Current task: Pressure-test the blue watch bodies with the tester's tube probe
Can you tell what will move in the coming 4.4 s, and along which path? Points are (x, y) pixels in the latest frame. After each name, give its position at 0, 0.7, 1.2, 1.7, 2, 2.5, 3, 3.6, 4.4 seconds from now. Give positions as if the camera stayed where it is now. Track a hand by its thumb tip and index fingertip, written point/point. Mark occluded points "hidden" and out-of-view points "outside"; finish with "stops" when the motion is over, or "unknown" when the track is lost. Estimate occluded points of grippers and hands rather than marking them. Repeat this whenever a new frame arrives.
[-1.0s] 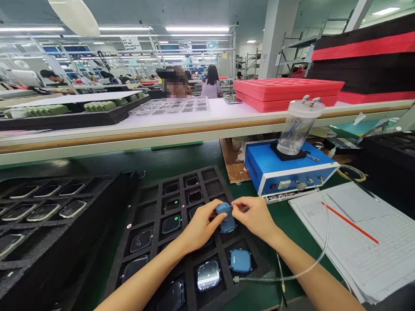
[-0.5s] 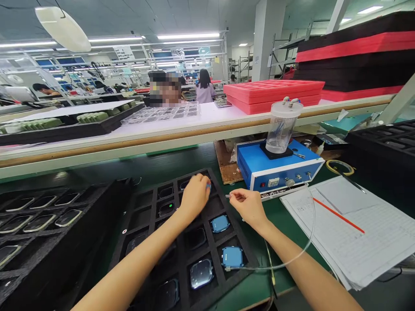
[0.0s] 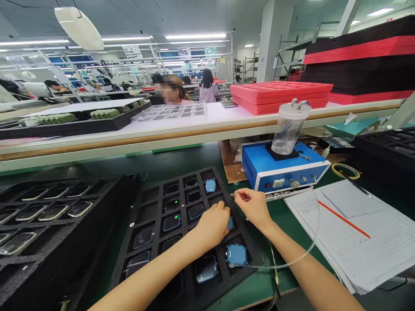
blue watch body: (211, 186) (211, 186) (211, 186) (211, 186) (211, 186) (211, 186) (210, 185) (209, 185) (221, 199)
blue watch body: (230, 223) (218, 201) (219, 202) (219, 204) (219, 206) (227, 226) stops
small metal plug: (233, 195) (228, 202) (228, 203) (236, 209) (240, 212) (246, 218) (239, 207) (229, 193) (228, 197)
left hand: (225, 231)/(229, 221) (219, 199)/(224, 199) (221, 201)/(226, 200) (220, 201)/(225, 202) (221, 204)/(227, 205) (229, 224)/(228, 219) (211, 191)/(213, 189) (212, 187)/(214, 187) (226, 205)/(227, 200)
right hand: (237, 195)/(233, 196) (230, 202)/(229, 204) (230, 202)/(229, 204) (225, 202)/(227, 206) (224, 204)/(228, 208) (249, 209)/(249, 210) (252, 216)/(248, 215) (228, 191)/(229, 191) (227, 197)/(227, 197)

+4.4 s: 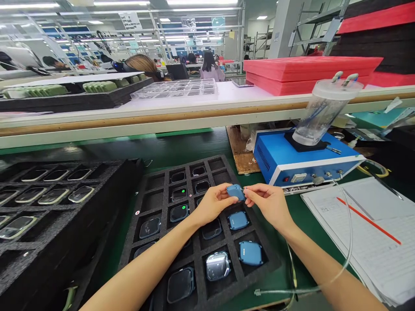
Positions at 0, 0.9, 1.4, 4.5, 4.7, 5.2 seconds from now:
blue watch body: (235, 193) (237, 200) (235, 204) hidden hidden hidden
left hand: (241, 200)/(241, 193) (241, 206)/(242, 202) (243, 210)/(245, 204) unknown
right hand: (243, 190)/(242, 190) (243, 199)/(237, 192) (243, 206)/(233, 198) unknown

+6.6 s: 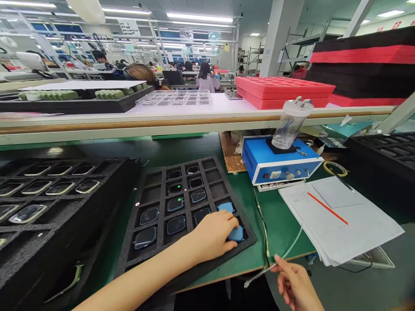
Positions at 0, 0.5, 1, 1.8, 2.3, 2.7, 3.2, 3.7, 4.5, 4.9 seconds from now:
blue watch body: (236, 232) (226, 205) (220, 199) (225, 198) stops
clear tube probe: (293, 244) (291, 233) (289, 219) (278, 216) (281, 215) (285, 215) stops
left hand: (233, 242)/(235, 233) (237, 210)/(231, 212) (218, 189)/(229, 191) (224, 195)/(233, 194) stops

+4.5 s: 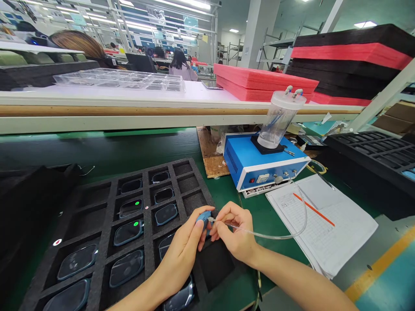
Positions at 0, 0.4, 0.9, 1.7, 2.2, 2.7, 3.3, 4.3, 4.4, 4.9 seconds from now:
blue watch body: (206, 235) (206, 235) (206, 235) (206, 235) (212, 230) (198, 215) (197, 211) (198, 210) (198, 210) (200, 215)
blue watch body: (205, 218) (205, 218) (202, 219) (225, 268) (216, 268) stops
clear tube probe: (285, 238) (284, 238) (285, 240) (295, 240) (293, 238) (291, 241) (272, 237) (268, 236) (271, 236) (280, 240)
left hand: (203, 218)/(212, 209) (202, 218)/(211, 209) (199, 216)/(208, 211) (219, 266)/(220, 270) (206, 232)/(210, 222) (205, 207)/(208, 210) (199, 209)/(211, 202) (201, 212)/(212, 203) stops
right hand: (215, 224)/(219, 225) (216, 224)/(218, 224) (220, 220)/(222, 223) (225, 207)/(229, 210) (222, 209)/(226, 211) (221, 212)/(224, 214) (217, 215)/(217, 218) stops

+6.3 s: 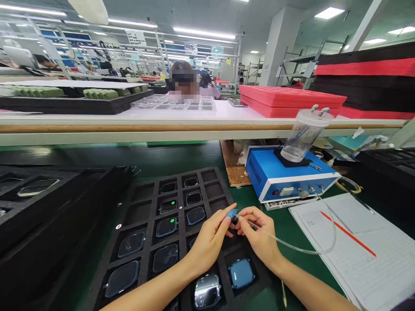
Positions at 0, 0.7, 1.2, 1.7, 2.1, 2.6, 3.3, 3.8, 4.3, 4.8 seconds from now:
blue watch body: (231, 214) (232, 213) (233, 212) (232, 213) (214, 203) (231, 235) stops
blue watch body: (207, 291) (207, 291) (207, 291) (207, 291) (207, 291) (207, 291) (221, 238) (223, 223) (219, 218) (226, 232)
clear tube probe: (311, 252) (310, 250) (311, 250) (311, 250) (321, 258) (327, 256) (325, 253) (315, 257) (305, 252) (306, 251)
left hand: (231, 216)/(238, 204) (232, 217)/(237, 204) (232, 216)/(237, 203) (232, 216)/(236, 204) (218, 200)/(223, 203) (231, 231)/(232, 229) (225, 258)/(229, 231) (222, 222)/(228, 210) (222, 226)/(221, 205) (228, 241)/(226, 222)
right hand: (238, 217)/(238, 218) (239, 215)/(244, 222) (238, 215)/(245, 222) (239, 215)/(245, 222) (252, 208)/(255, 212) (260, 209)/(256, 209) (254, 214)/(251, 215) (242, 230)/(243, 236) (244, 220)/(239, 224) (231, 234)/(243, 227)

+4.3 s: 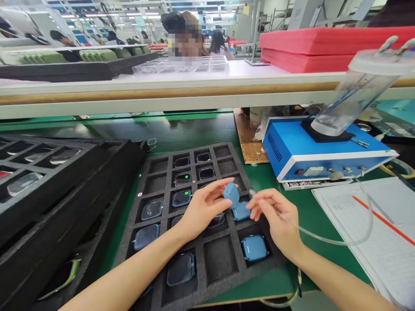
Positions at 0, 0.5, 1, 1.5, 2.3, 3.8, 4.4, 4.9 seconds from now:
blue watch body: (231, 195) (238, 209) (235, 230) (235, 202) stops
clear tube probe: (338, 243) (339, 242) (335, 242) (340, 240) (325, 234) (344, 238) (345, 238) (348, 238)
left hand: (234, 203)/(234, 182) (240, 219)/(239, 199) (237, 239)/(245, 223) (239, 211)/(241, 192) (241, 217)/(246, 193) stops
right hand: (259, 199)/(253, 202) (244, 213)/(258, 206) (247, 225)/(245, 219) (259, 206)/(258, 206) (255, 210)/(257, 213) (255, 213)/(257, 211) stops

